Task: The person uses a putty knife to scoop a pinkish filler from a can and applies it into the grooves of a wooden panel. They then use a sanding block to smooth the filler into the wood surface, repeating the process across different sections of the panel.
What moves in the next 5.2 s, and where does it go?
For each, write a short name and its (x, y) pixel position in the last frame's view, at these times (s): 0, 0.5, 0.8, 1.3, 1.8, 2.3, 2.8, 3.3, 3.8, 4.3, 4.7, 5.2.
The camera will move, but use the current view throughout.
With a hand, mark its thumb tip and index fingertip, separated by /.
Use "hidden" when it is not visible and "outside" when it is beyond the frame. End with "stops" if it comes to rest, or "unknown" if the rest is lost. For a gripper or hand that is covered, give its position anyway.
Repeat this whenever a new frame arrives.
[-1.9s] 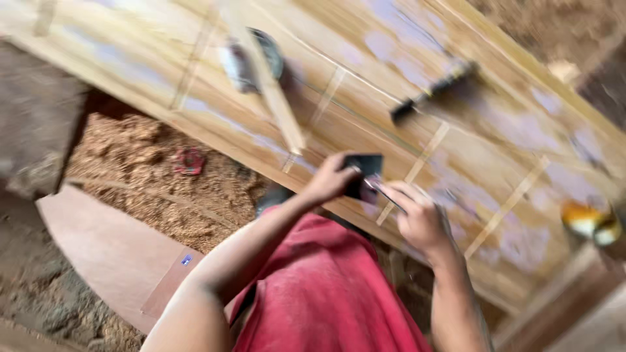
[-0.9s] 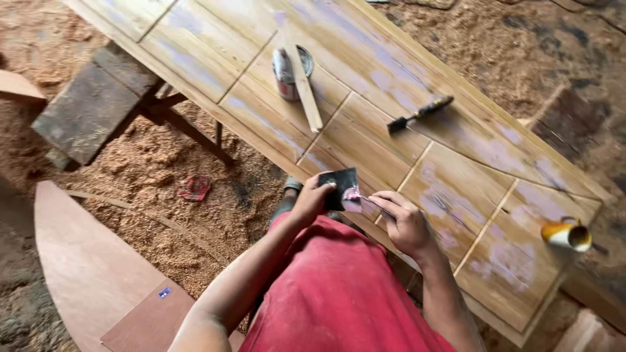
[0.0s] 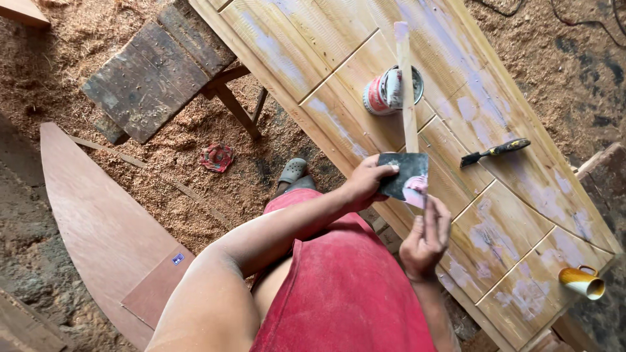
square metal plate with pink filler: (403, 178) (384, 158) (398, 182) (420, 215) (344, 169) (307, 102) (249, 35) (255, 43) (257, 40) (270, 47) (300, 52) (392, 54)
flat metal putty scraper: (425, 212) (378, 204) (414, 227) (404, 258) (396, 195) (325, 116) (328, 22) (316, 4) (316, 23) (331, 37) (329, 111) (343, 125)
red and white filler can: (393, 90) (393, 90) (393, 90) (393, 90) (393, 90) (393, 90) (393, 90) (393, 90) (393, 90) (393, 90) (393, 90) (379, 89)
left hand: (395, 167)/(400, 164) (371, 148)/(382, 146) (392, 170)/(400, 168) (413, 202)/(423, 197) (337, 160)/(342, 151) (299, 92)/(305, 84) (237, 29)/(243, 25) (244, 36)/(251, 34) (248, 32)/(255, 30) (260, 38)/(266, 35) (290, 38)/(295, 44) (380, 42)/(387, 56)
right hand: (421, 218)/(427, 198) (386, 211)/(384, 191) (413, 235)/(422, 223) (407, 262)/(414, 252) (404, 212)/(400, 196) (352, 130)/(326, 114) (329, 33)/(330, 19) (312, 22)/(312, 6) (333, 23)/(316, 10) (337, 46)/(332, 34) (331, 115)/(335, 100) (341, 133)/(346, 122)

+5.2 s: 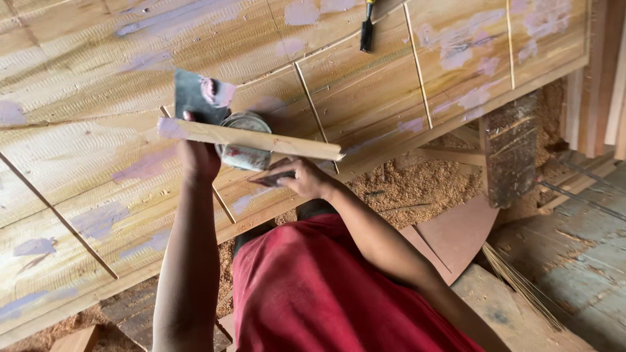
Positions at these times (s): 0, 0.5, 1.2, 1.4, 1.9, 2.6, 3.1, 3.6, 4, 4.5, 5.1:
square metal plate with pink filler: (202, 97) (91, 201) (173, 168) (204, 156) (316, 170) (353, 165) (489, 120) (505, 90) (487, 91) (475, 95) (578, 160)
flat metal putty scraper: (272, 179) (234, 220) (411, 154) (418, 146) (407, 128) (383, 144) (515, 143) (529, 139) (535, 76) (530, 68) (615, 185)
red and white filler can: (245, 141) (167, 204) (200, 201) (200, 201) (200, 201) (200, 201) hidden hidden hidden hidden hidden
wooden stirring stick: (251, 140) (164, 206) (346, 208) (346, 208) (346, 208) (346, 208) hidden hidden hidden hidden hidden
left hand: (184, 114)/(203, 101) (95, 222)/(103, 202) (118, 221)/(125, 195) (198, 175)/(206, 149) (301, 179)/(311, 176) (342, 165)/(347, 160) (482, 115)/(487, 113) (500, 89)/(499, 87) (481, 89)/(483, 92) (467, 92)/(471, 95) (570, 156)/(574, 150)
right hand: (280, 185)/(269, 175) (242, 225)/(229, 222) (415, 159)/(413, 146) (424, 154)/(421, 143) (409, 131)/(402, 131) (394, 149)/(383, 149) (518, 157)/(524, 140) (550, 147)/(526, 145) (541, 85)/(537, 76) (533, 72)/(524, 73) (612, 193)/(619, 179)

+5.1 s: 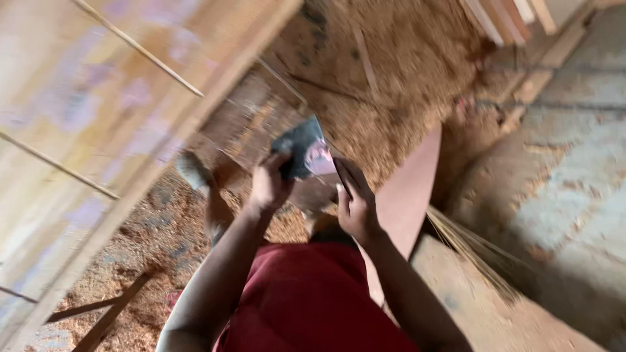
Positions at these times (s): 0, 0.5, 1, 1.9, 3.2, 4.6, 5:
square metal plate with pink filler: (303, 150) (410, 151) (329, 61) (315, 70) (330, 62) (353, 13) (325, 3)
flat metal putty scraper: (339, 173) (470, 166) (388, 57) outside outside outside outside
left hand: (284, 153)/(291, 140) (402, 147)/(405, 144) (317, 68)/(319, 65) (312, 82)/(311, 77) (330, 75)/(328, 69) (354, 26)/(352, 20) (331, 16)/(324, 10)
right hand: (343, 185)/(337, 163) (502, 181)/(480, 169) (407, 41)/(394, 57) outside outside outside outside

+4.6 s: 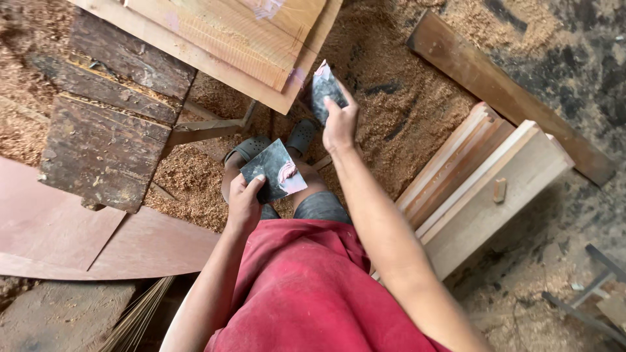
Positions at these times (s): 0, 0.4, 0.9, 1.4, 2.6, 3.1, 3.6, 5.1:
square metal plate with pink filler: (274, 171) (268, 144) (274, 122) (301, 80) (303, 16) outside (386, 8) outside
flat metal putty scraper: (327, 91) (321, 127) (326, 145) (325, 98) outside outside outside outside
left hand: (261, 176)/(268, 172) (257, 152)/(262, 143) (254, 126)/(260, 110) (288, 75)/(295, 74) (291, 17)/(299, 9) outside (376, 20)/(379, 6) outside
right hand: (328, 103)/(332, 80) (332, 137)/(321, 117) (332, 146)/(315, 123) (368, 103)/(331, 91) outside outside outside outside

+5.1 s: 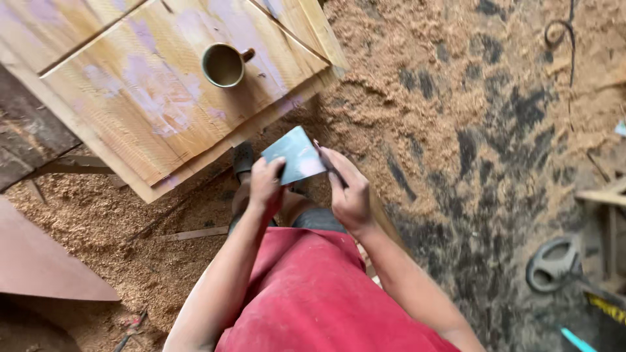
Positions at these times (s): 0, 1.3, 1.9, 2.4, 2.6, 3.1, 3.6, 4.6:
square metal plate with pink filler: (292, 156) (306, 108) (306, 91) (322, 63) (319, 45) outside outside outside
flat metal putty scraper: (330, 165) outside outside outside outside outside outside outside
left hand: (281, 158)/(286, 156) (294, 111)/(304, 104) (298, 96)/(306, 86) (311, 70)/(315, 59) (310, 53)/(308, 46) outside outside outside
right hand: (335, 173)/(328, 153) outside outside outside outside outside outside outside

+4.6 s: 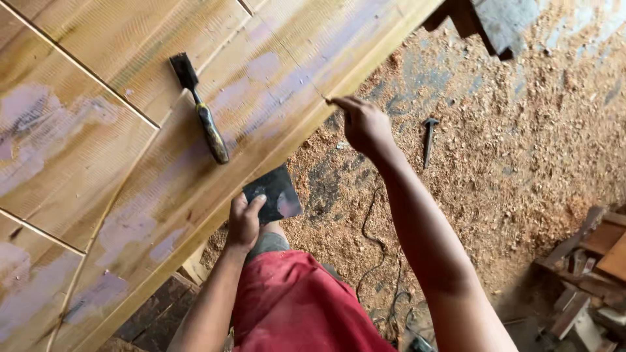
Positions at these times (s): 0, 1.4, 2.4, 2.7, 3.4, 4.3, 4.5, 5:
square metal plate with pink filler: (273, 194) (280, 178) (273, 196) (271, 205) (274, 195) (259, 148) (266, 146) (324, 81)
flat metal putty scraper: (334, 102) (297, 100) (327, 73) (260, 125) (286, 49) (283, 68) (317, 33) (383, 78)
left hand: (263, 196)/(267, 185) (269, 182)/(272, 174) (263, 202)/(267, 198) (262, 211)/(264, 207) (263, 201)/(265, 195) (246, 154)/(248, 145) (255, 152)/(257, 144) (313, 87)/(312, 78)
right hand: (346, 101)/(332, 99) (316, 101)/(295, 99) (333, 81)/(325, 72) (280, 140)/(264, 126) (293, 56)/(275, 47) (306, 61)/(288, 56) (325, 39)/(315, 31) (379, 101)/(370, 85)

